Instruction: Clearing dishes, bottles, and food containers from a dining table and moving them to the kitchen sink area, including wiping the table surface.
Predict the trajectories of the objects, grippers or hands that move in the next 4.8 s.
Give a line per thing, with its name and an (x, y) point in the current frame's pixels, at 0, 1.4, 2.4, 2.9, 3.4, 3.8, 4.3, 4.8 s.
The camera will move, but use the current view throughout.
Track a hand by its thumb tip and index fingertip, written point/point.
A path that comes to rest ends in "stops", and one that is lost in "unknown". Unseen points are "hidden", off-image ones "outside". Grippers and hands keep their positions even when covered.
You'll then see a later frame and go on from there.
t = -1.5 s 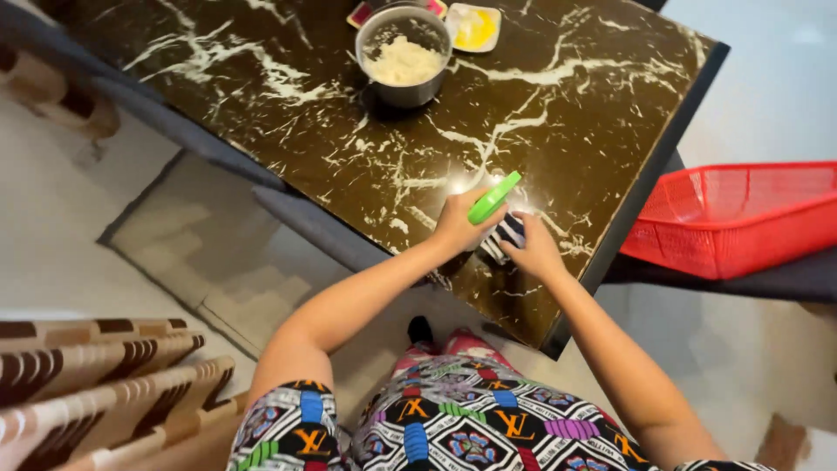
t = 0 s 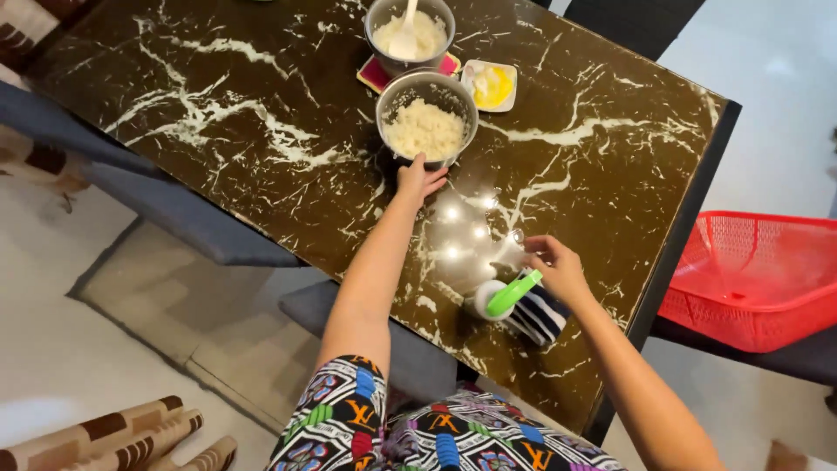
metal rice pot with wire handle: (426, 122) outside outside outside outside outside outside outside
left hand: (422, 152)/(415, 167) outside outside outside outside outside outside outside
right hand: (531, 259)/(526, 240) outside outside outside outside outside outside outside

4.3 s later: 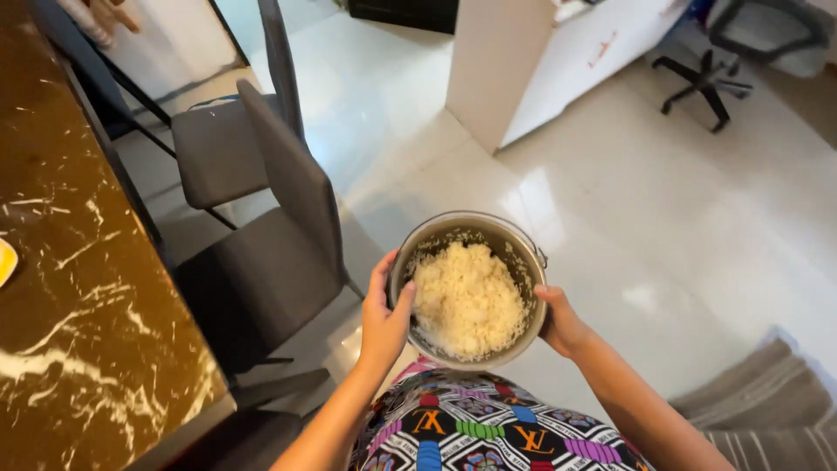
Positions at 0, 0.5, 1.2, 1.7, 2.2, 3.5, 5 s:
metal rice pot with wire handle: (467, 290) (529, 187) (514, 11) outside outside outside outside
left hand: (411, 286)/(396, 256) (481, 161)/(465, 139) outside outside outside outside outside
right hand: (537, 276)/(505, 282) (594, 180)/(557, 201) (559, 8)/(532, 33) outside outside outside outside

